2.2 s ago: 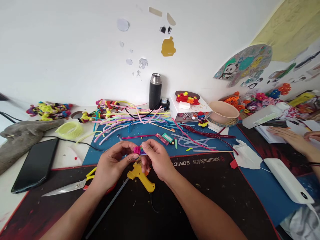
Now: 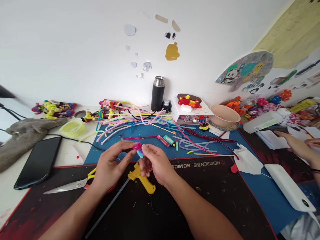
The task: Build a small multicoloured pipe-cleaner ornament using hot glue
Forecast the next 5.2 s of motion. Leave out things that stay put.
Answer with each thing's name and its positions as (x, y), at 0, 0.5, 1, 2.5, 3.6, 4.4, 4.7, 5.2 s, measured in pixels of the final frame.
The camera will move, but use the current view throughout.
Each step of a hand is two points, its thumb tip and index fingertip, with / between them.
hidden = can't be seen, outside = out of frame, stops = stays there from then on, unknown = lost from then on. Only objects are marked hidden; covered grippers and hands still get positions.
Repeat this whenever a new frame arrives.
right hand: (142, 143)/(140, 154) (140, 145)/(138, 154) (137, 146)/(136, 153) (137, 147)/(139, 161) (135, 148)/(135, 161) (137, 148)/(133, 155) (135, 149)/(137, 161) (137, 150)/(139, 163)

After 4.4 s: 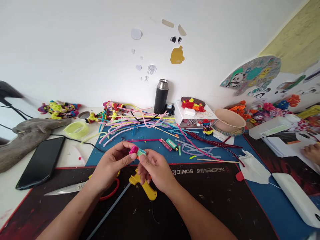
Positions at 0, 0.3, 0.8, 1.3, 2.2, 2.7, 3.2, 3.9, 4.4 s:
left hand: (137, 153)/(135, 150) (136, 155)/(137, 147) (138, 155)/(138, 151) (137, 153)/(139, 147) (140, 152)/(138, 147) (139, 153)/(139, 149) (140, 151)/(139, 149) (135, 151)/(135, 147) (137, 151)/(138, 145)
right hand: (139, 152)/(135, 159) (137, 153)/(138, 165) (139, 154)/(141, 167) (139, 153)/(140, 162) (139, 154)/(142, 160) (138, 156)/(143, 165) (137, 156)/(141, 163) (137, 155)/(136, 154) (137, 154)/(135, 154)

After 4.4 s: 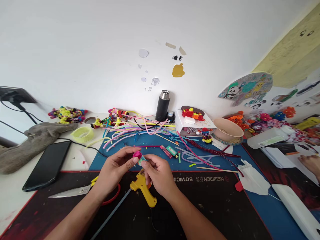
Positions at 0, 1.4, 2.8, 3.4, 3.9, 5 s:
small multicoloured pipe-cleaner ornament: (139, 157) (139, 161) (139, 157) (130, 154) (137, 164) (142, 161)
left hand: (140, 157)/(140, 151) (139, 156)/(139, 156) (140, 158)/(140, 154) (130, 150)/(137, 141) (140, 161)/(146, 155) (147, 167)/(145, 159)
right hand: (140, 159)/(137, 160) (139, 164)/(138, 161) (139, 160)/(137, 162) (146, 154)/(141, 159) (142, 158)/(139, 159) (144, 157)/(145, 160)

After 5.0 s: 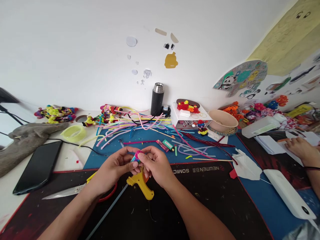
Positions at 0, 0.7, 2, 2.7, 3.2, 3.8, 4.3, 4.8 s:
small multicoloured pipe-cleaner ornament: (137, 157) (133, 150) (137, 155) (138, 155) (139, 156) (139, 155) stops
left hand: (141, 162)/(140, 154) (134, 154)/(129, 151) (138, 158)/(133, 153) (136, 155)/(137, 151) (139, 157)/(139, 155) (137, 154)/(137, 153) stops
right hand: (138, 152)/(140, 155) (141, 149)/(138, 151) (142, 148)/(140, 152) (144, 146)/(140, 152) (143, 148)/(142, 153) (146, 146)/(141, 153) (143, 148)/(140, 153) (145, 146)/(142, 155)

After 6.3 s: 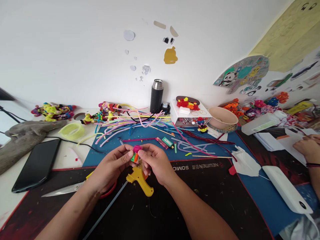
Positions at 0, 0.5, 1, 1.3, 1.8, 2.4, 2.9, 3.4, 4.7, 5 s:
left hand: (134, 151)/(135, 151) (136, 153)/(135, 145) (136, 153)/(136, 149) (137, 152)/(136, 150) (137, 152)/(134, 147) (134, 148)/(131, 146) (133, 147)/(131, 147) (133, 148)/(131, 146) (138, 154)/(138, 153) (138, 156)/(136, 153)
right hand: (138, 150)/(138, 151) (138, 150)/(140, 148) (137, 152)/(138, 150) (136, 153)/(138, 151) (136, 155)/(136, 149) (136, 153)/(136, 153) (136, 151)/(145, 157) (137, 149)/(138, 154) (132, 159)/(138, 152) (131, 160)/(137, 153)

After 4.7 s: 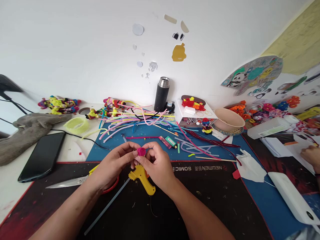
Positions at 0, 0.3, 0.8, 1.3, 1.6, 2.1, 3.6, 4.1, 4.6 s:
left hand: (142, 152)/(142, 151) (142, 154)/(140, 151) (144, 154)/(141, 153) (143, 153)/(141, 152) (142, 153)/(141, 151) (140, 150)/(138, 148) (141, 150)/(138, 149) (141, 151)/(140, 148) (145, 155)/(142, 144)
right hand: (135, 156)/(141, 150) (134, 158)/(140, 150) (136, 159)/(140, 151) (136, 158)/(141, 151) (136, 159)/(141, 151) (136, 158)/(139, 149) (140, 149)/(139, 151) (140, 149)/(141, 150) (144, 147)/(143, 149)

